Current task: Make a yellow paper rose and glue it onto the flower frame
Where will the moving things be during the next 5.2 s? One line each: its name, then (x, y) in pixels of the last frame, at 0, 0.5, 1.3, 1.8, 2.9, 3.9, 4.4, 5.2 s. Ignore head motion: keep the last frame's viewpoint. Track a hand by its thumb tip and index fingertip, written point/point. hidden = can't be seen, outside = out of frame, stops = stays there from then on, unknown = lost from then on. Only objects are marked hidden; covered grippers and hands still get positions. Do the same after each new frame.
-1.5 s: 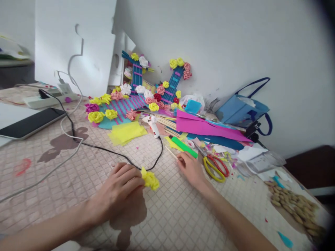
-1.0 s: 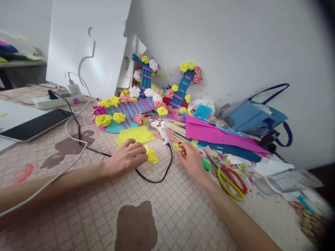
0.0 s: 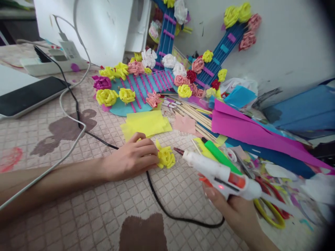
white hot glue gun: (222, 178) (202, 189) (202, 184) (204, 185) (201, 140) (187, 125) stops
left hand: (158, 164)/(158, 165) (159, 164)/(159, 164) (162, 162)/(160, 163) (161, 162)/(159, 162) (162, 161)/(159, 161) (163, 161)/(159, 160) (163, 160)/(162, 155) (161, 161)/(164, 154)
right hand: (207, 186)/(204, 183) (196, 195)/(202, 205) (196, 193)/(203, 201) (199, 193)/(207, 201) (192, 146)/(192, 146) (172, 166)/(175, 144) (167, 168)/(170, 145) (170, 166)/(170, 145)

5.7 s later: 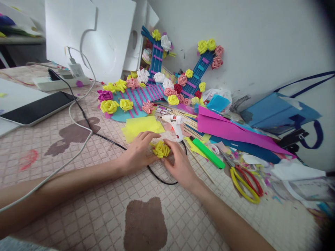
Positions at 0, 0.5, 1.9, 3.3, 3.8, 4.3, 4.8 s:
wooden skewer: (199, 164) (199, 164) (199, 164) (199, 164) (194, 155) (190, 149) (196, 150)
right hand: (165, 158)/(163, 140) (165, 159)/(164, 141) (165, 158)/(165, 141) (165, 158)/(164, 142) (180, 149)/(178, 141) (196, 156)/(196, 157) (195, 154)/(194, 153)

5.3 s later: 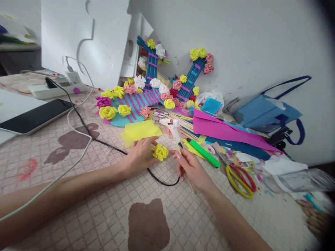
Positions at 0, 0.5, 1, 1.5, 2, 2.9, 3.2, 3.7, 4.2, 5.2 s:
wooden skewer: (185, 166) (187, 169) (189, 158) (190, 159) (194, 155) (175, 171) (175, 171) (174, 171) (174, 171) (177, 173)
left hand: (157, 158)/(159, 140) (158, 158)/(160, 140) (159, 160)/(160, 140) (144, 146)/(150, 143) (155, 166)/(156, 163) (152, 164)/(158, 161) (152, 164)/(158, 164) (154, 165)/(159, 165) (156, 165)/(157, 166) (160, 168)/(158, 169)
right hand: (176, 154)/(175, 159) (176, 155)/(175, 160) (184, 151)/(182, 154) (186, 153)/(182, 156) (190, 151)/(187, 155) (175, 173)/(169, 171) (174, 172)/(167, 171) (173, 172)/(168, 171) (173, 172)/(167, 171) (160, 170)/(164, 168)

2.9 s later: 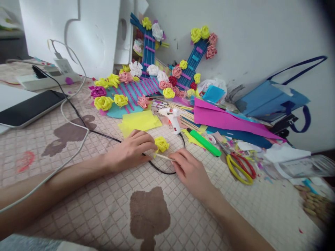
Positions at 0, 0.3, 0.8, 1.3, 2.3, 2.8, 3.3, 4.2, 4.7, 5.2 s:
left hand: (151, 154)/(157, 151) (151, 154)/(157, 154) (153, 155)/(158, 155) (155, 155)/(157, 156) (159, 158)/(157, 159) (160, 158)/(155, 160) (158, 158)/(158, 157) (157, 158)/(154, 159) stops
right hand: (175, 162)/(168, 161) (173, 162)/(167, 161) (172, 161)/(167, 161) (172, 162)/(166, 161) (159, 160)/(163, 158) (164, 159)/(162, 161) stops

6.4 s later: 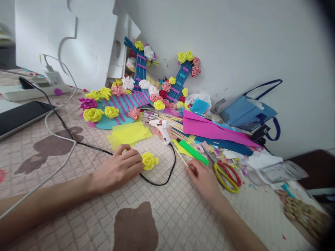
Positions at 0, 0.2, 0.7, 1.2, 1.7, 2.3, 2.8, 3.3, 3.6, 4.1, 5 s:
yellow paper rose: (149, 162) (149, 160) (146, 156) (146, 157) (146, 156) (146, 155) (146, 155) (147, 155) (149, 154) stops
white hot glue gun: (162, 128) (162, 128) (162, 128) (161, 128) (183, 169) (173, 169) (172, 170) (176, 170) (177, 169) (179, 173) (185, 176)
wooden skewer: (185, 163) (183, 156) (178, 154) stops
left hand: (143, 167)/(143, 169) (142, 166)/(142, 169) (139, 162)/(138, 166) (138, 161)/(138, 164) (138, 160)/(140, 163) (138, 158)/(141, 162) (139, 159)/(141, 162) (143, 160)/(141, 162) (143, 158)/(143, 159) (145, 158)/(145, 155) (147, 160)/(148, 142)
right hand: (189, 168)/(188, 168) (183, 156)/(183, 156) (182, 153)/(181, 152) (159, 135)/(161, 137) (179, 179)/(182, 183) (172, 180)/(178, 183) (172, 179)/(179, 184) (175, 180)/(182, 185) (176, 179)/(182, 184) (178, 184)/(186, 190) (183, 187)/(186, 191)

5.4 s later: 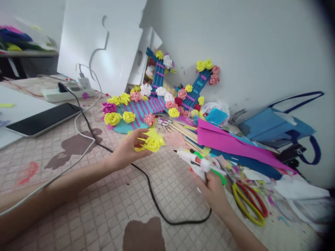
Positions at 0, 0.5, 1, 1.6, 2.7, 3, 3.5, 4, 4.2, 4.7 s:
yellow paper rose: (153, 142) (146, 140) (158, 152) (184, 175) (181, 180) (186, 192) (182, 196) (184, 195) (187, 186) (180, 167)
white hot glue gun: (193, 160) (171, 131) (173, 133) (176, 136) stops
left hand: (151, 151)/(150, 133) (145, 148)/(142, 131) (156, 161)/(155, 139) (183, 186)/(182, 157) (179, 190)/(182, 160) (181, 204)/(184, 158) (180, 204)/(182, 154) (179, 204)/(181, 154) (180, 196)/(178, 152) (177, 176)/(168, 138)
right hand: (193, 172)/(192, 174) (170, 139)/(171, 135) (175, 148)/(179, 135) (188, 192)/(191, 160) (191, 182)/(190, 169) (195, 178)/(189, 170) (179, 185)/(178, 188) (205, 172)/(201, 175) (213, 167)/(204, 167) (177, 190)/(170, 175)

